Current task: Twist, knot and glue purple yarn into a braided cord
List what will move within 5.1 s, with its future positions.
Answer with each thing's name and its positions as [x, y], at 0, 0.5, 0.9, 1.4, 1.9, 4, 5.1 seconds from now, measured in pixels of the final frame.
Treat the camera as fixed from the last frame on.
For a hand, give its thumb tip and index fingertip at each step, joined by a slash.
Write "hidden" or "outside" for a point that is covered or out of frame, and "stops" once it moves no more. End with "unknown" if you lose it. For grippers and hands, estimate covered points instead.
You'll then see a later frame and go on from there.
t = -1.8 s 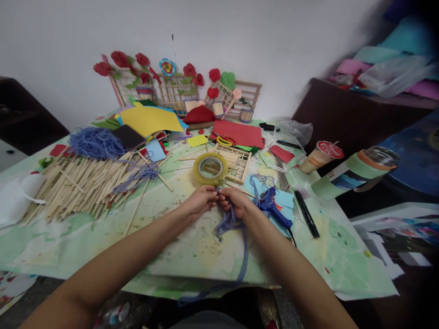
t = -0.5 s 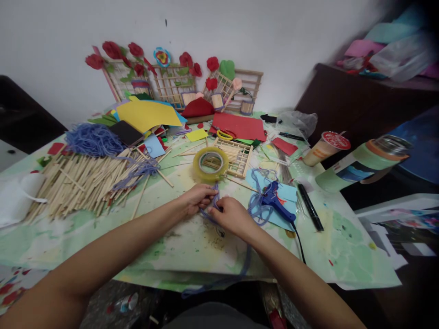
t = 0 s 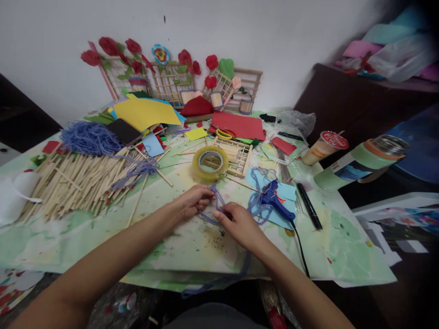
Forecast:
long purple yarn strands: [218, 212] [235, 207] [218, 211] [249, 207] [251, 206] [196, 232] [202, 231]
left hand: [216, 196]/[212, 194] [214, 193]/[215, 192] [215, 188]/[212, 192] [206, 183]/[199, 183] [205, 182]/[198, 183] [208, 184]/[204, 183] [207, 196]/[204, 198]
right hand: [214, 212]/[218, 220] [240, 202]/[232, 198] [225, 214]/[217, 213] [300, 203]/[295, 209] [355, 209]/[333, 212] [189, 262]/[198, 273] [209, 192]/[218, 196]

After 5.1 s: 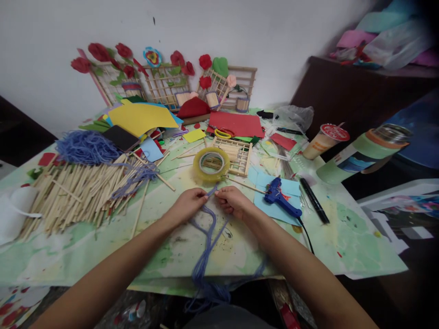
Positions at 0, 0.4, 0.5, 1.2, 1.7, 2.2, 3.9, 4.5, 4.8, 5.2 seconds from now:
long purple yarn strands: [209, 234] [207, 250] [220, 213] [199, 234] [200, 231] [200, 232] [255, 218] [250, 217] [250, 217] [221, 211]
left hand: [210, 198]/[208, 200] [221, 218]/[221, 221] [225, 226]/[223, 229] [210, 196]/[210, 194] [210, 197]/[210, 196] [218, 188]/[209, 195] [213, 195]/[209, 193] [206, 190]/[202, 187] [212, 195]/[207, 193] [213, 196]/[210, 194]
right hand: [212, 194]/[222, 198] [213, 192]/[218, 202] [212, 194]/[216, 202] [215, 198]/[221, 204] [215, 202]/[217, 202] [217, 204]/[217, 201] unknown

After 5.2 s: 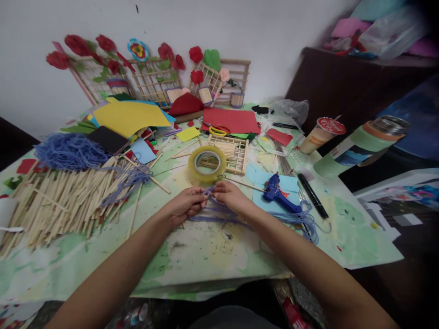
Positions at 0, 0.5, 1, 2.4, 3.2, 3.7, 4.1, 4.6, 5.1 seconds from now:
left hand: [211, 198]/[207, 196] [209, 199]/[208, 196] [210, 197]/[208, 196] [211, 200]/[210, 198] [214, 205]/[215, 200] [205, 196]/[206, 203] [207, 197]/[205, 205] [217, 214]/[217, 219] [211, 194]/[208, 186]
right hand: [215, 194]/[211, 187] [211, 191]/[206, 192] [213, 241]/[227, 241] [210, 191]/[213, 200] [210, 194]/[215, 200] [212, 196]/[215, 201] [212, 198]/[214, 201] [213, 196]/[211, 201] [210, 200]/[209, 204]

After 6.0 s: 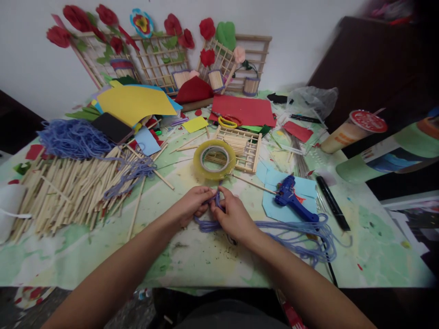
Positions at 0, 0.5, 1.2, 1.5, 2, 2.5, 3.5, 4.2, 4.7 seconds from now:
long purple yarn strands: [214, 225] [222, 224] [222, 224] [222, 224] [223, 225] [222, 224] [227, 222] stops
left hand: [219, 192]/[213, 201] [218, 197]/[217, 194] [217, 199]/[217, 195] [217, 200]/[217, 193] [217, 200]/[218, 193] [213, 201]/[220, 198] [221, 193]/[219, 191] [219, 191]/[217, 194] [218, 192]/[218, 195]
right hand: [214, 207]/[216, 187] [221, 193]/[219, 196] [222, 196]/[223, 205] [216, 199]/[221, 201] [217, 201]/[221, 201] [224, 206]/[223, 204] [224, 186]/[227, 196] [220, 189]/[219, 193] [222, 192]/[220, 195]

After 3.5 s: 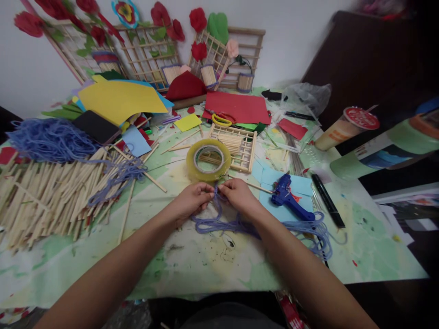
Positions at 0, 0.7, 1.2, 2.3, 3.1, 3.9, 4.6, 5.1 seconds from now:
right hand: [219, 187]/[223, 198] [215, 191]/[214, 194] [217, 194]/[216, 197] [216, 194]/[215, 198] [219, 194]/[220, 201] [222, 195]/[224, 199] [214, 196]/[219, 203] [216, 200]/[223, 203]

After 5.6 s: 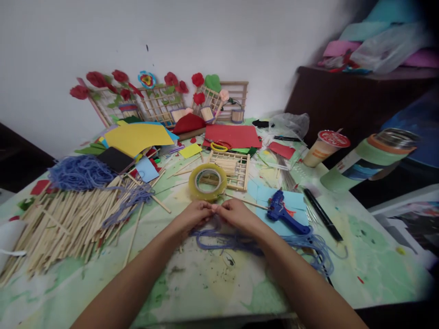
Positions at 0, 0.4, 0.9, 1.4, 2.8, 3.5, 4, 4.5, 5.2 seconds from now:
left hand: [219, 211]/[214, 213] [217, 215]/[214, 212] [220, 216]/[215, 217] [217, 215]/[215, 217] [218, 216]/[215, 215] [218, 213]/[215, 215] [214, 216]/[215, 219] [212, 216]/[213, 217] [216, 220]/[215, 219]
right hand: [213, 206]/[223, 219] [214, 208]/[217, 217] [218, 211]/[219, 215] [216, 211]/[217, 216] [218, 216]/[220, 222] stops

